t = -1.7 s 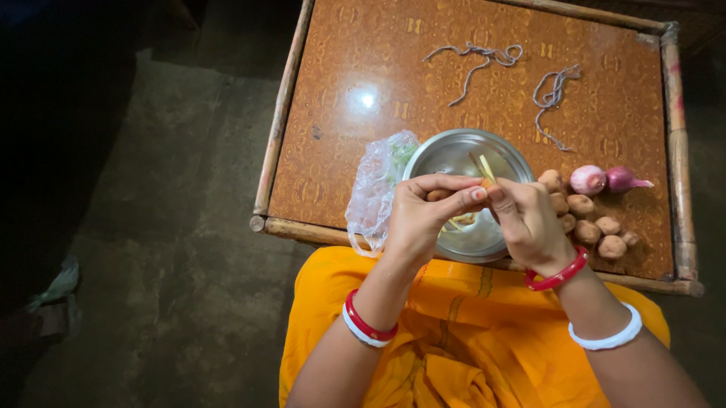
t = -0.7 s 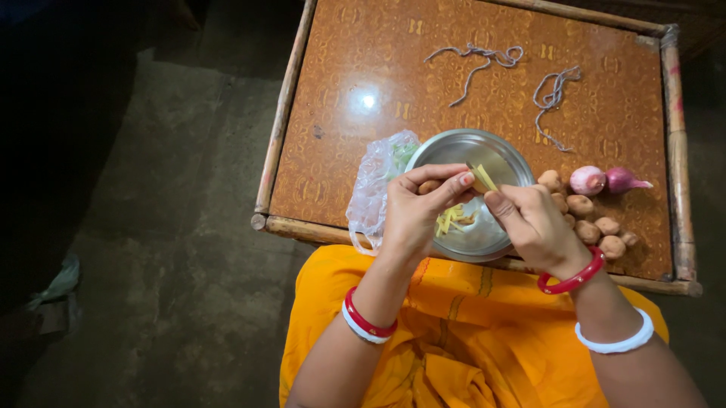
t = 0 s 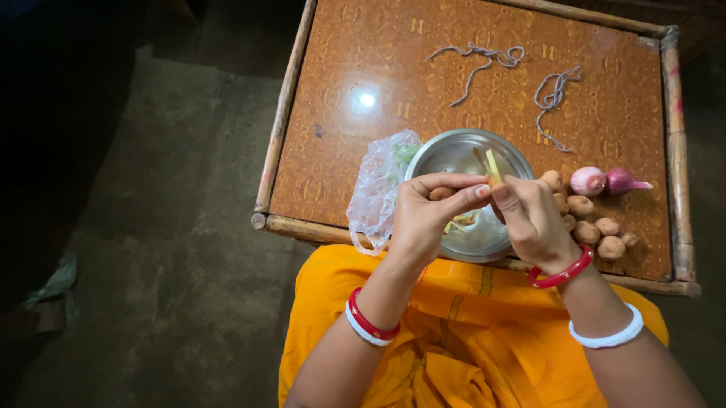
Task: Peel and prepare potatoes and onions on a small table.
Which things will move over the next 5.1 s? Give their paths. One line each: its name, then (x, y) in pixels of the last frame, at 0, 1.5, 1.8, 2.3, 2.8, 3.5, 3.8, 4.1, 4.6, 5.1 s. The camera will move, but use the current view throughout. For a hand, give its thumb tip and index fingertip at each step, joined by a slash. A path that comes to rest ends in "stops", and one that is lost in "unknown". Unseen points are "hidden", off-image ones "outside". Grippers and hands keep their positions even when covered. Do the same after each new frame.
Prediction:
small knife with red handle: (485, 168) (481, 173) (494, 181) (488, 186) (523, 188) (526, 170) (519, 169) (513, 167) (515, 168) (506, 189)
thin potato slice: (492, 175) (492, 183) (505, 184) hidden hidden hidden hidden hidden hidden hidden
cut potato half: (440, 194) (442, 188) (444, 187) (448, 187) (479, 182) hidden hidden hidden (474, 189) (497, 209)
left hand: (480, 190)/(485, 179) (472, 187)/(476, 181) (437, 156)/(456, 153) (413, 146)/(454, 137) (456, 168)/(481, 156) (463, 176)/(466, 156) (445, 192)/(449, 183) (443, 201)/(447, 196) (469, 192)/(473, 172) (483, 212)/(495, 192)
right hand: (496, 185)/(489, 201) (489, 194)/(483, 188) (525, 175)/(505, 182) (475, 195)/(482, 170) (484, 202)/(495, 188) (510, 177)/(509, 170) (506, 180)/(507, 172) (504, 182)/(506, 167) (522, 188)/(512, 180) (483, 226)/(516, 195)

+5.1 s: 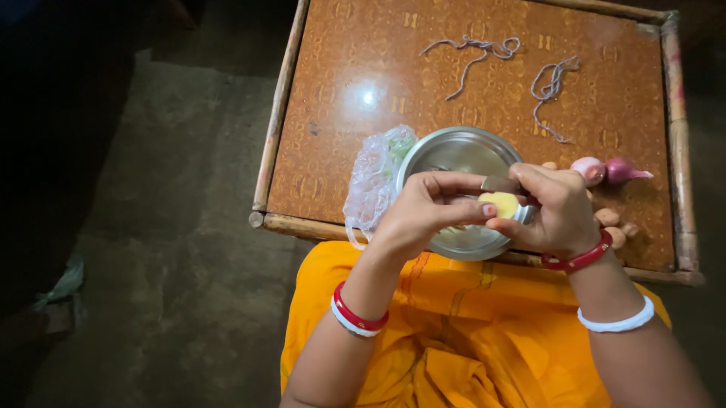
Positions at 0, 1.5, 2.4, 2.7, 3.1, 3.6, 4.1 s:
small knife with red handle: (507, 185) (492, 159) (492, 155) (485, 155) (469, 161) (472, 183) (527, 178)
cut potato half: (498, 205) (483, 173) (486, 171) (483, 170) (481, 166) (462, 152) (491, 185)
left hand: (484, 209)/(496, 189) (474, 179)/(455, 151) (477, 177)/(456, 152) (475, 176)/(456, 151) (473, 174)/(454, 151) (454, 159)/(434, 137) (479, 185)/(485, 168)
right hand: (484, 222)/(518, 191) (468, 188)/(508, 176) (475, 181)/(506, 170) (474, 174)/(502, 171) (472, 178)/(492, 160) (463, 186)/(485, 186) (493, 206)/(520, 183)

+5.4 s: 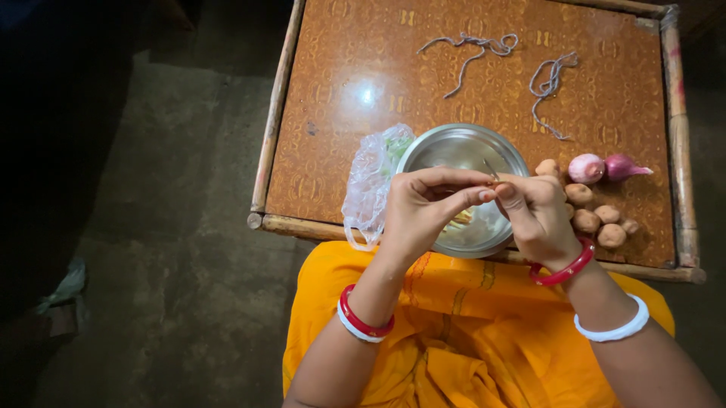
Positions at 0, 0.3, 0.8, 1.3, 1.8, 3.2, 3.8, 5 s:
small knife with red handle: (493, 173) (497, 173) (497, 174) (486, 162) (483, 165) (478, 165) (493, 170) (606, 177)
cut potato half: (495, 188) (495, 184) (495, 182) (490, 177) (488, 173) (485, 173) hidden hidden
left hand: (481, 190)/(487, 178) (481, 189)/(484, 178) (482, 189)/(485, 177) (474, 186)/(481, 174) (474, 179)/(479, 171) (473, 181)/(479, 176) (467, 181)/(468, 174) (503, 227)/(518, 217)
right hand: (499, 185)/(481, 190) (500, 180)/(492, 202) (502, 180)/(496, 206) (495, 184)/(475, 188) (495, 177)/(482, 191) (489, 177)/(477, 187) (523, 164)/(503, 172) (607, 195)/(616, 192)

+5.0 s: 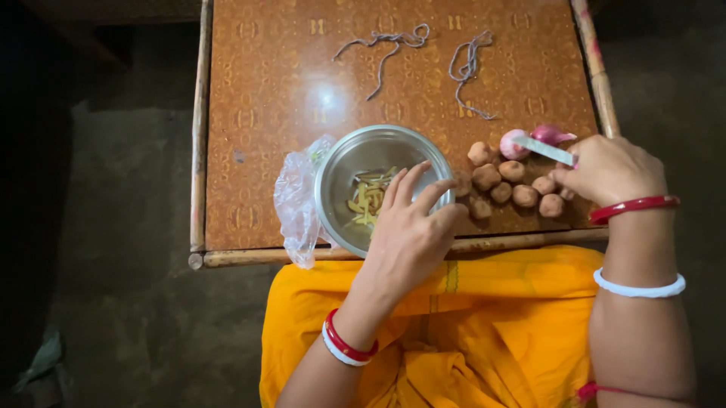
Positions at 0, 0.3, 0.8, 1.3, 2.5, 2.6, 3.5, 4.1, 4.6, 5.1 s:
small knife with red handle: (550, 152) (535, 154) (471, 182) (458, 205) (394, 179) (423, 191) (460, 166) (434, 170) (445, 177) (446, 170)
small brown potato: (461, 182) (461, 182) (446, 190) (432, 197) (401, 171) (396, 167) (423, 173) (429, 191) (426, 188) (416, 179)
left hand: (450, 222)/(461, 210) (449, 212)/(451, 198) (382, 161)/(378, 153) (441, 199)/(440, 176) (412, 176)/(397, 156) (410, 174)/(391, 154) (419, 193)/(417, 160) (427, 199)/(428, 180) (426, 197)/(427, 185) (420, 195)/(414, 174)
right hand: (553, 170)/(563, 164) (533, 183)/(551, 169) (478, 209)/(483, 188) (435, 215)/(433, 184) (407, 185)/(426, 193) (406, 207)/(426, 198) (433, 190)/(444, 164) (443, 189)/(425, 200) (451, 186)/(442, 212) (425, 196)/(452, 181)

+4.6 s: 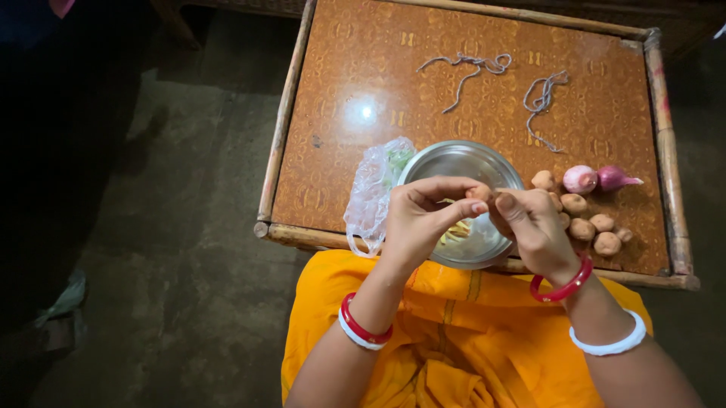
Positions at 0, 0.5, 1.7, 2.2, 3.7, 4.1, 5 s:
small knife with red handle: (498, 188) (504, 180) (452, 179) (501, 166) (501, 190) (496, 163) (453, 170)
small brown potato: (479, 195) (470, 184) (467, 170) (484, 176) (448, 162) (487, 181) (472, 164)
left hand: (479, 204)/(481, 192) (471, 201)/(468, 180) (471, 182)/(467, 177) (487, 189)/(482, 173) (457, 173)/(450, 157) (489, 192)/(484, 173) (476, 176)/(470, 171)
right hand: (504, 197)/(487, 222) (477, 202)/(508, 192) (471, 181)/(482, 180) (470, 191)/(513, 183) (477, 202)/(521, 207) (481, 184)/(514, 181) (476, 172)/(478, 168)

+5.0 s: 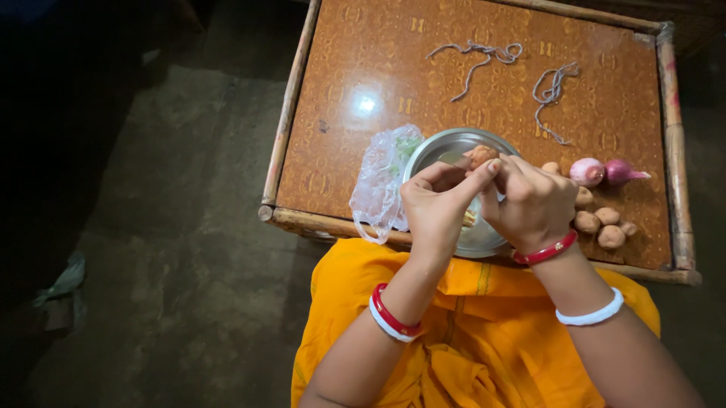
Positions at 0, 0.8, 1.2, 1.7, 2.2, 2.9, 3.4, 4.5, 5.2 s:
small knife with red handle: (463, 162) (507, 179) (501, 180) (503, 187) (511, 184) (506, 191) (508, 183) (506, 178) (500, 172)
small brown potato: (482, 156) (494, 193) (492, 192) (486, 191) (493, 193) (498, 194) (499, 190) (497, 183) (502, 184)
left hand: (486, 169)/(480, 163) (487, 202)/(491, 183) (485, 201)/(489, 183) (482, 197)/(485, 182) (487, 200)/(486, 181) (491, 199)/(493, 186) (490, 198)/(495, 182) (487, 190)/(493, 173) (493, 197)/(494, 181)
right hand: (486, 165)/(489, 160) (498, 199)/(491, 189) (500, 198)/(484, 183) (503, 192)/(499, 217) (524, 190)/(484, 210) (509, 197)/(500, 217) (513, 196)/(487, 198) (513, 184)/(498, 211) (511, 195)/(495, 207)

